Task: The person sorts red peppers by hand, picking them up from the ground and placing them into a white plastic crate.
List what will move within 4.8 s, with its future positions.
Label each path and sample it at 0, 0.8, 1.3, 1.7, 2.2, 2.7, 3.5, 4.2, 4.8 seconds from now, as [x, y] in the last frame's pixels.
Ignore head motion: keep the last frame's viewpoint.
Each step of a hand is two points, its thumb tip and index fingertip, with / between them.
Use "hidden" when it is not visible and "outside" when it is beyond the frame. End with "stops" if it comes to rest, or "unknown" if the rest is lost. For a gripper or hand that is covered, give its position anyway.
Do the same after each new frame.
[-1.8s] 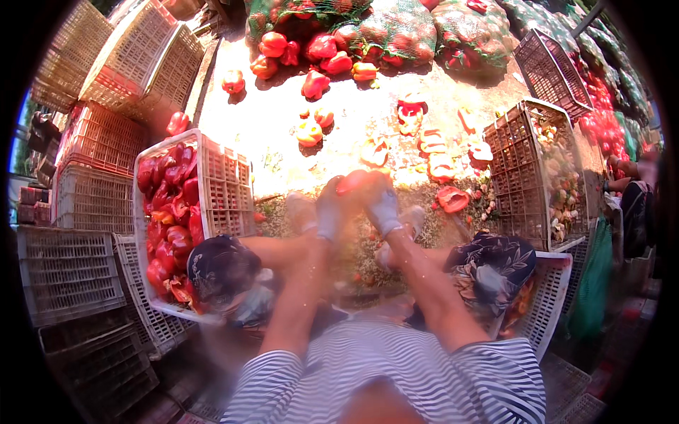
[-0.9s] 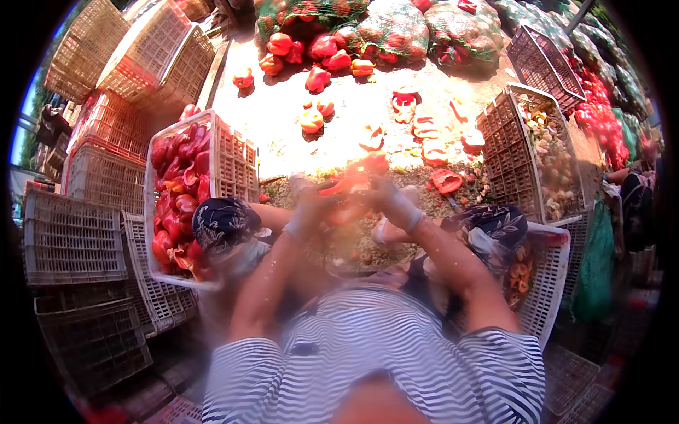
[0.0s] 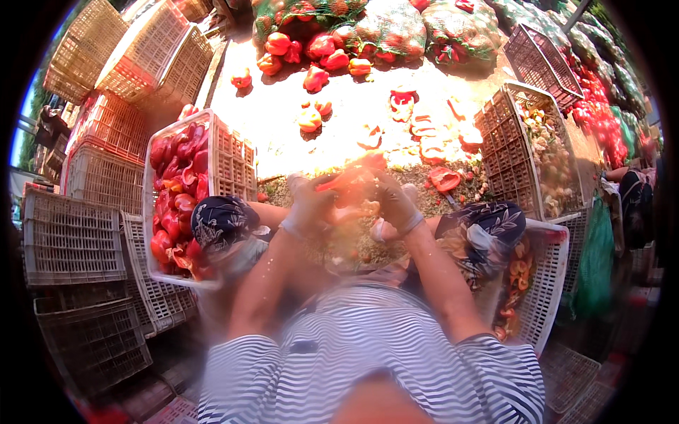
large red bell pepper: [351, 188] [216, 173] [183, 252] [191, 249] [200, 249] hidden hidden hidden hidden
orange-red bell pepper: hidden hidden [372, 162] [372, 162] [372, 162] [372, 162] [384, 166] [334, 171] [319, 177]
pale pepper core: hidden [322, 171] [338, 179] [348, 184] [358, 190] hidden hidden hidden hidden
left hand: [343, 199]/[344, 175] [226, 183]/[208, 158] [201, 262]/[188, 250] [197, 238]/[189, 236] [201, 248]/[196, 247] [209, 256]/[199, 246] [208, 258]/[199, 248] [302, 176]/[290, 143] [330, 171]/[322, 168]
right hand: [364, 188]/[361, 173] [317, 177]/[318, 160] [353, 179]/[353, 174] [354, 184]/[355, 179] [351, 192]/[356, 185] [518, 129]/[531, 122] [385, 157]/[382, 155] [338, 174]/[325, 168] [337, 168]/[325, 175]

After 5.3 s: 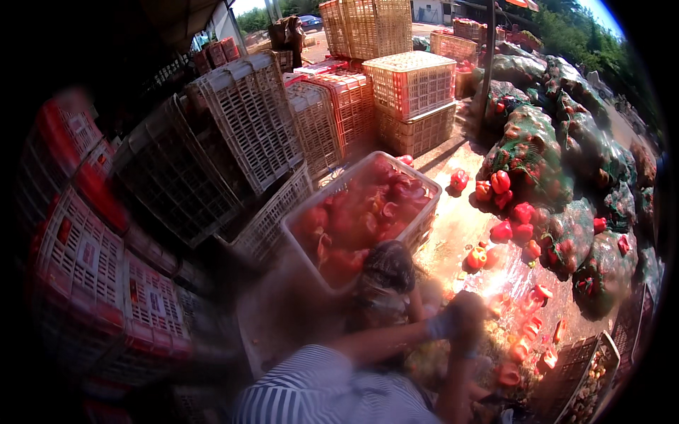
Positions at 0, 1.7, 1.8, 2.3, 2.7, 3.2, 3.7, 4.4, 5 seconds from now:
orange-red bell pepper: [470, 307] [474, 316] [471, 315] [475, 317] [455, 306] [329, 221] hidden hidden hidden
red pepper half with white pith: [548, 360] [548, 360] [548, 360] [548, 360] [548, 360] [548, 360] [548, 360] [548, 360] [547, 342]
pale pepper core: hidden hidden hidden hidden [490, 301] [514, 323] hidden hidden hidden
left hand: [481, 314]/[481, 309] [480, 311]/[480, 310] [479, 313]/[479, 310] [478, 301]/[478, 301] [464, 289]/[464, 288] [339, 227]/[331, 212] [304, 215]/[305, 205] [478, 311]/[484, 305] [499, 325]/[497, 331]
right hand: [465, 298]/[462, 294] [471, 317]/[479, 313] [469, 316]/[476, 316] [473, 314]/[474, 316] [485, 303]/[493, 295] [514, 324]/[517, 318] [595, 375]/[606, 372] [532, 379]/[542, 374] [538, 353]/[542, 350]

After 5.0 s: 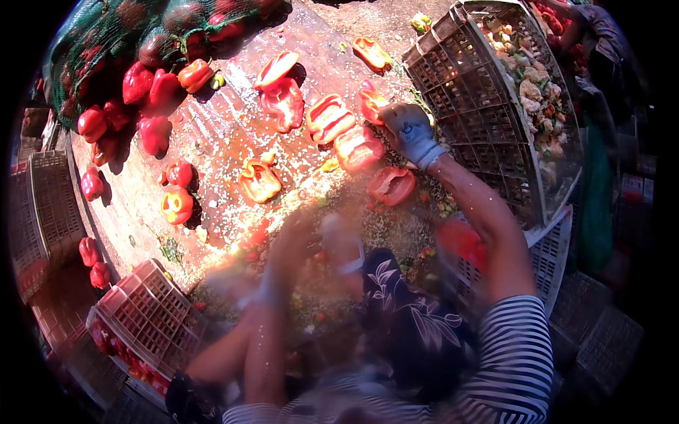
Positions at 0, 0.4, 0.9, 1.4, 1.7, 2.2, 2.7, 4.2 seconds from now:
red pepper half with white pith: [373, 106] [315, 241] [312, 227] [304, 219] [319, 237] [303, 230] [317, 207] hidden
red pepper half: [392, 185] [392, 185] [384, 190] [314, 185] [318, 197] [322, 195] [328, 186] hidden
orange pepper half: [259, 181] [259, 181] [259, 181] [259, 181] [259, 181] [259, 181] [259, 181] [280, 181]
left hand: [289, 227]/[302, 212] [308, 246]/[315, 221] [304, 227]/[309, 208] [297, 221]/[301, 204] [313, 240]/[309, 215] [297, 235]/[298, 217] [319, 216]/[323, 201] [275, 186]/[266, 177]
right hand: [384, 125]/[382, 119] [346, 237]/[331, 220] [390, 182]/[382, 165] [319, 220]/[314, 187] [341, 195]/[333, 184] [333, 192]/[328, 162] [334, 187]/[338, 180] [361, 156]/[354, 143]

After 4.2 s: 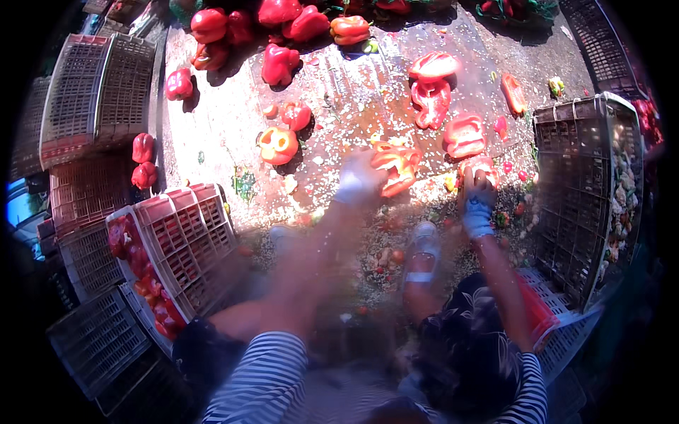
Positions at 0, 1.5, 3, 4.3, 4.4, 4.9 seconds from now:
red pepper half: [477, 173] [108, 368] [158, 329] hidden hidden hidden
left hand: [389, 172]/[381, 159] [163, 353]/[161, 347] [219, 319]/[214, 317] [159, 301]/[147, 298] stops
right hand: [468, 182]/[469, 168] [130, 371]/[104, 361] [189, 335]/[172, 332] [170, 381]/[157, 378] [164, 379]/[151, 375] [143, 373]/[123, 376]

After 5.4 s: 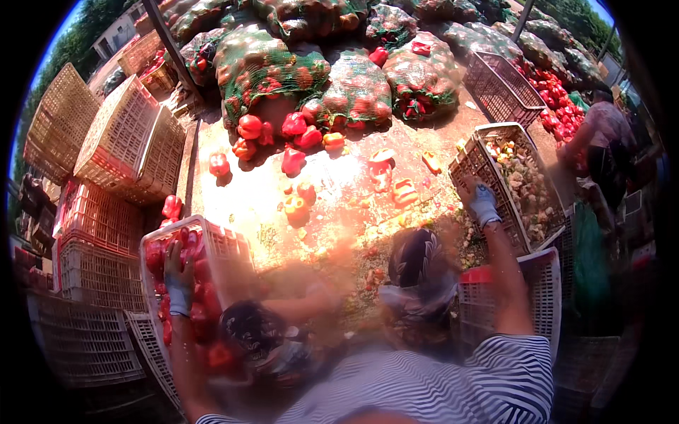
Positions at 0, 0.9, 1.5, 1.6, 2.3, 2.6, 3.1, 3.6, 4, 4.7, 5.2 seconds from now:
narrow orange pepper piece: [432, 162] [428, 163] [376, 157] [378, 164] [383, 166] [377, 161] [139, 266] hidden hidden hidden hidden
long red pepper piece: [381, 159] [381, 159] [371, 162] [376, 167] [384, 159] [372, 156] [132, 249] hidden hidden hidden hidden
flat red pepper piece: [381, 178] [381, 178] [381, 178] [381, 178] [378, 182] [361, 179] [141, 264] hidden hidden hidden hidden
ribbed red pepper half: [404, 192] [404, 192] [404, 192] [404, 192] [404, 192] [404, 192] [404, 192] [404, 192] [407, 204] [332, 210] [149, 275]
left hand: [189, 257]/[179, 242] [357, 196]/[355, 197] [364, 156]/[366, 167] [364, 156]/[372, 167] [379, 168]/[376, 165] [365, 172]/[366, 159] [138, 271]/[121, 254] [159, 317]/[143, 301] [258, 221]/[259, 202] [313, 220]/[311, 210] [152, 282]/[140, 270]
right hand: [460, 190]/[466, 183] [426, 169]/[435, 164] [385, 170]/[383, 158] [385, 177]/[381, 166] [383, 171]/[378, 171] [375, 178]/[370, 173] [347, 187]/[338, 184] [350, 207]/[349, 202] [416, 203]/[434, 193] [344, 203]/[341, 203] [324, 228]/[320, 229]

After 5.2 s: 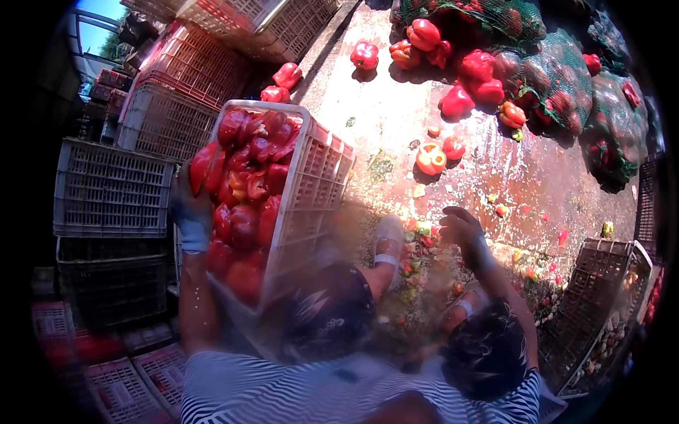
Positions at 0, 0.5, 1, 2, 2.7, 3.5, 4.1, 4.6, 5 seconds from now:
small red bell pepper: [453, 148] [453, 148] [448, 143] [499, 222] [486, 249] [467, 250] [474, 221] hidden hidden
left hand: [207, 178]/[196, 161] [369, 156]/[382, 128] [450, 153]/[451, 138] [503, 225]/[503, 205] [485, 238]/[483, 239] [471, 239]/[475, 244] [463, 210]/[465, 207] [222, 192]/[212, 186] [358, 157]/[349, 143]
right hand: [448, 217]/[442, 211] [446, 231]/[448, 218] [467, 250]/[469, 243] [503, 223]/[507, 217] [490, 237]/[477, 240] [476, 256]/[474, 241] [555, 242]/[547, 235] [579, 242]/[576, 228] [547, 226]/[539, 216]

